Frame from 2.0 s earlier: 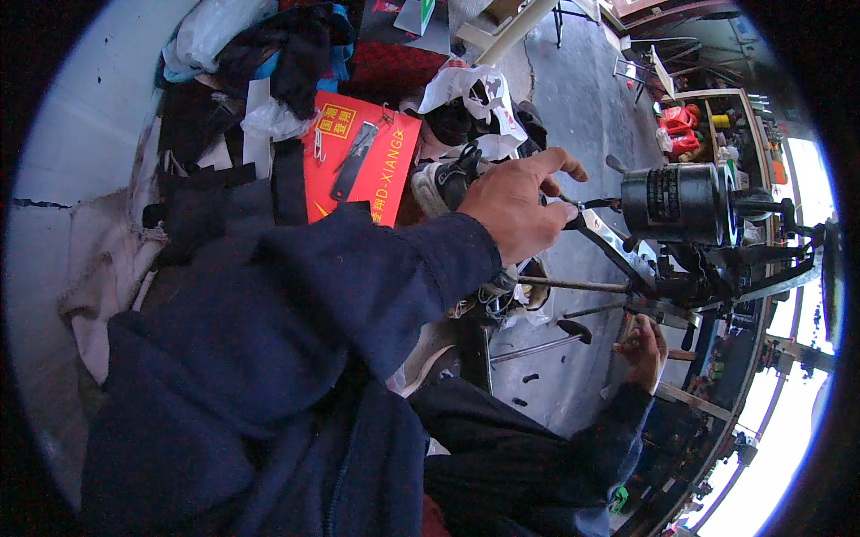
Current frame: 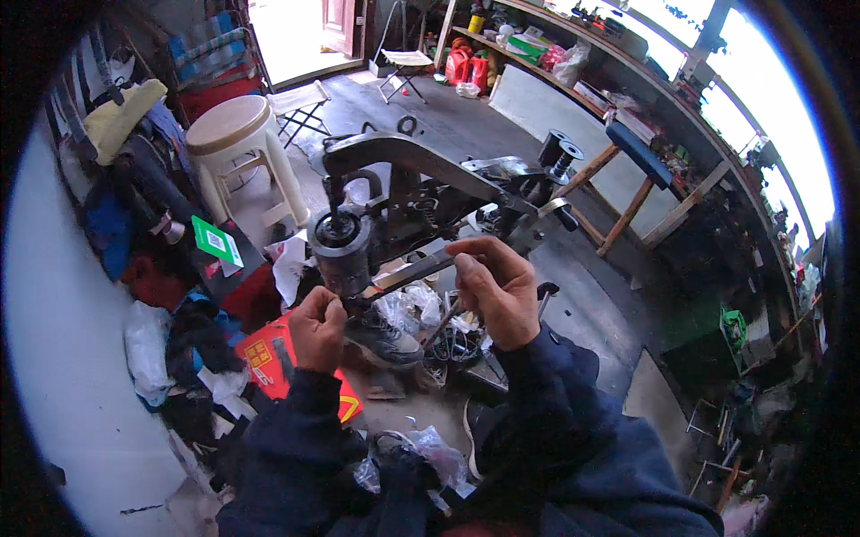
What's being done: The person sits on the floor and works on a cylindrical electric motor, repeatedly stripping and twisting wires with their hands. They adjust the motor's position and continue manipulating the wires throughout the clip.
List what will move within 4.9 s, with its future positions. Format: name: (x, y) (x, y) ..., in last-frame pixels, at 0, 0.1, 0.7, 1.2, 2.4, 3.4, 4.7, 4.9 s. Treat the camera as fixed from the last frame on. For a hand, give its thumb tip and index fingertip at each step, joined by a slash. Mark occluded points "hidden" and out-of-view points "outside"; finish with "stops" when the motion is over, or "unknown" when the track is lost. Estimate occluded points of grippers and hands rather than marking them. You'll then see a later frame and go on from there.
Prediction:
left hand: (338, 299)/(337, 311) (337, 300)/(338, 310) (339, 298)/(339, 310) (342, 300)/(344, 309) (337, 302)/(336, 309) (337, 304)/(337, 309) (362, 315)/(364, 304) (351, 311)/(357, 323)
right hand: (465, 257)/(452, 248) (459, 259)/(447, 251) (421, 267)/(409, 251) (417, 255)/(393, 240) (400, 287)/(391, 261) (379, 266)/(376, 225) (365, 320)/(360, 318) (389, 314)/(384, 302)

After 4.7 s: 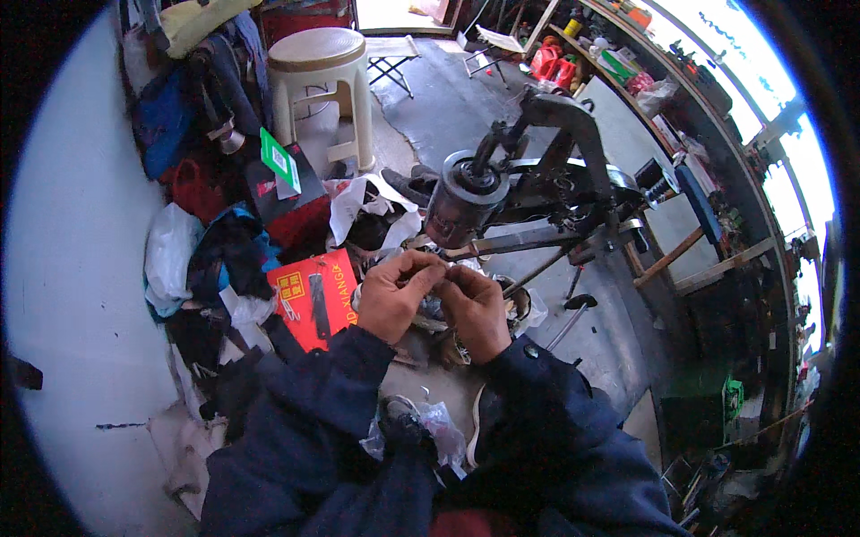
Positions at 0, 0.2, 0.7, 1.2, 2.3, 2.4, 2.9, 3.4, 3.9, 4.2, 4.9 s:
left hand: (438, 272)/(440, 262) (427, 265)/(428, 279) (419, 272)/(418, 281) (412, 305)/(415, 313) (445, 424)/(448, 415) (444, 417)/(449, 407) (465, 310)/(470, 299) (459, 302)/(462, 297) (438, 290)/(436, 283) (418, 259)/(417, 255) (428, 256)/(421, 250)
right hand: (438, 279)/(430, 275) (470, 279)/(465, 266) (516, 252)/(518, 222) (445, 297)/(440, 286) (458, 293)/(444, 302) (466, 292)/(449, 299) (467, 300)/(458, 303) (478, 297)/(473, 306) (489, 275)/(490, 294) (526, 257)/(525, 245) (468, 256)/(484, 236)

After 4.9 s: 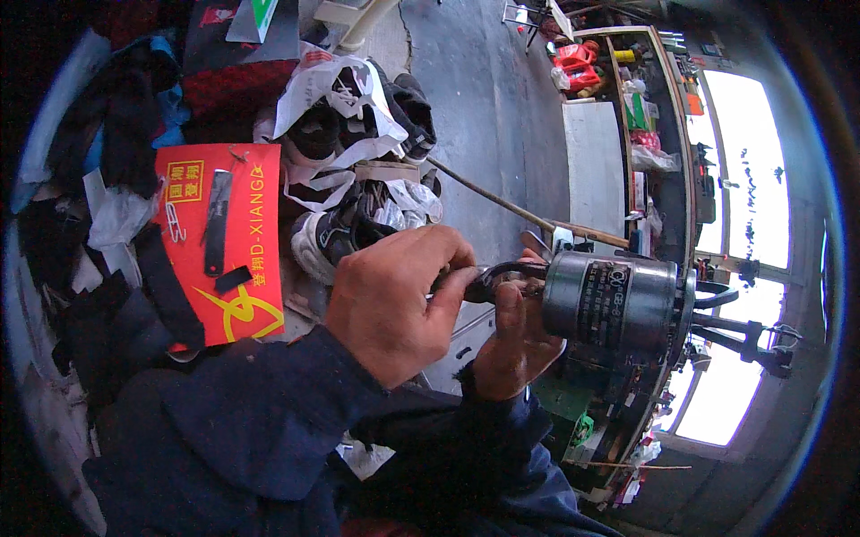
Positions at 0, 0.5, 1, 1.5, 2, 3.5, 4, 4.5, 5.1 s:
left hand: (463, 273)/(460, 261) (463, 280)/(464, 270) (462, 288)/(461, 278) (462, 291)/(463, 280) (463, 292)/(462, 282) (469, 290)/(462, 286) (472, 289)/(461, 285) unknown
right hand: (507, 292)/(530, 269) (521, 298)/(526, 290) (509, 302)/(525, 287) (507, 300)/(519, 290) (506, 302)/(519, 290) (507, 305)/(514, 299) stops

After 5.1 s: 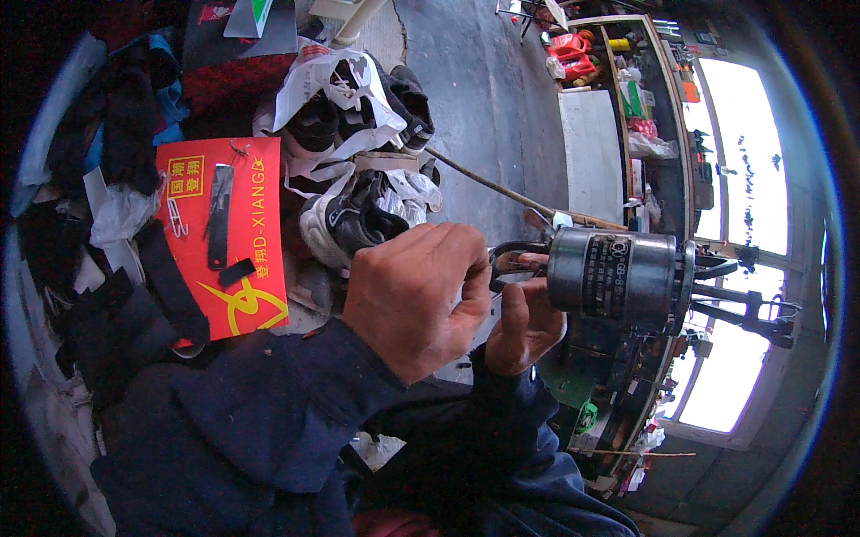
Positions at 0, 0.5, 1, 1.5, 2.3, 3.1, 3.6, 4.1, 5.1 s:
right hand: (508, 285)/(516, 281) (509, 285)/(516, 283) (510, 286)/(515, 284) (510, 287)/(515, 283) (510, 285)/(515, 282) (512, 287)/(516, 284) (512, 288)/(513, 286) (513, 289)/(516, 284) (504, 285)/(532, 252)

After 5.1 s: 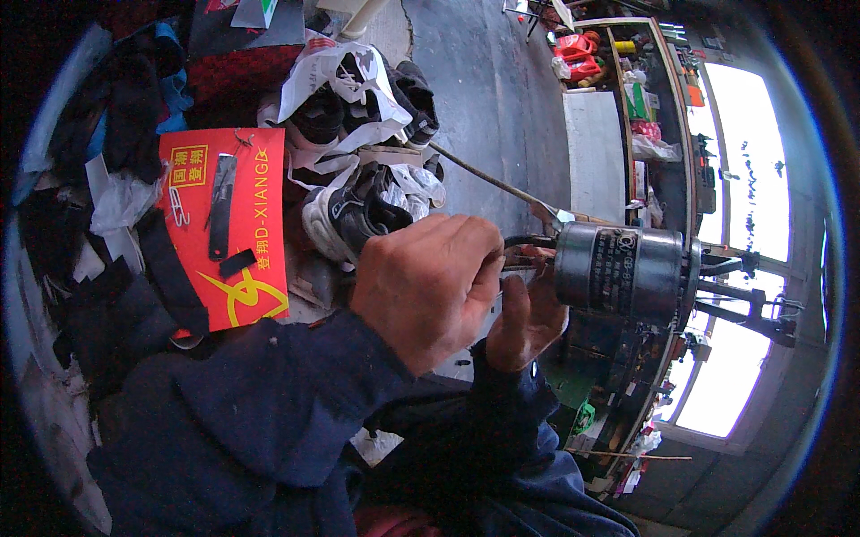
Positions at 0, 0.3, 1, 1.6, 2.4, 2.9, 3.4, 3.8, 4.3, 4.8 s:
hand-cranked shoe stitching machine with cylindrical head: (661, 285) (661, 285) (661, 285) (661, 285) (548, 189) (551, 191) (579, 207) (587, 213) stops
left hand: (492, 258)/(485, 251) (496, 256)/(494, 243) (483, 285)/(507, 268) (454, 247)/(454, 238) (439, 238)/(433, 236) stops
right hand: (508, 280)/(536, 248) (505, 263)/(523, 248) (498, 296)/(510, 270) (524, 310)/(535, 304) (605, 290)/(609, 288) (596, 290)/(586, 288) (569, 232)/(578, 217) (516, 232)/(515, 233) (526, 217)/(530, 213) (599, 274)/(590, 265)

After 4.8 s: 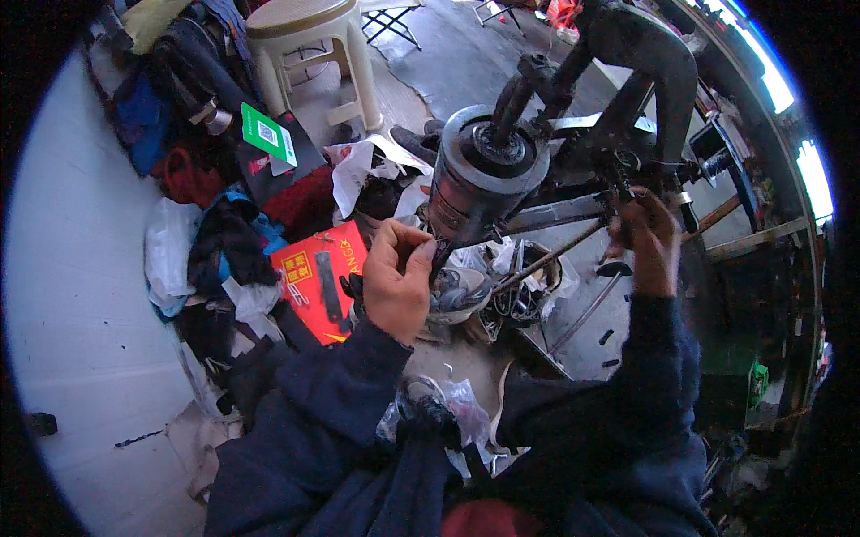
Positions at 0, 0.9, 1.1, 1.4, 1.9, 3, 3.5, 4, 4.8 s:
hand-cranked shoe stitching machine with cylindrical head: (585, 154) (573, 158) (588, 150) (572, 157) (572, 157) (590, 131) (566, 136) stops
black fabric strip: (439, 260) (441, 266) (442, 267) (445, 260) (447, 263) (438, 274) stops
left hand: (429, 242)/(425, 242) (430, 243)/(428, 243) (434, 244)/(432, 243) (438, 255)/(437, 236) (454, 252)/(461, 253) (439, 251)/(444, 257) stops
right hand: (636, 204)/(628, 200) (624, 247)/(632, 241) (625, 248)/(639, 236) (531, 270)/(532, 232) (458, 305)/(459, 245) (618, 238)/(618, 243) (681, 211)/(678, 207) (681, 214)/(677, 209) (615, 248)/(617, 242)

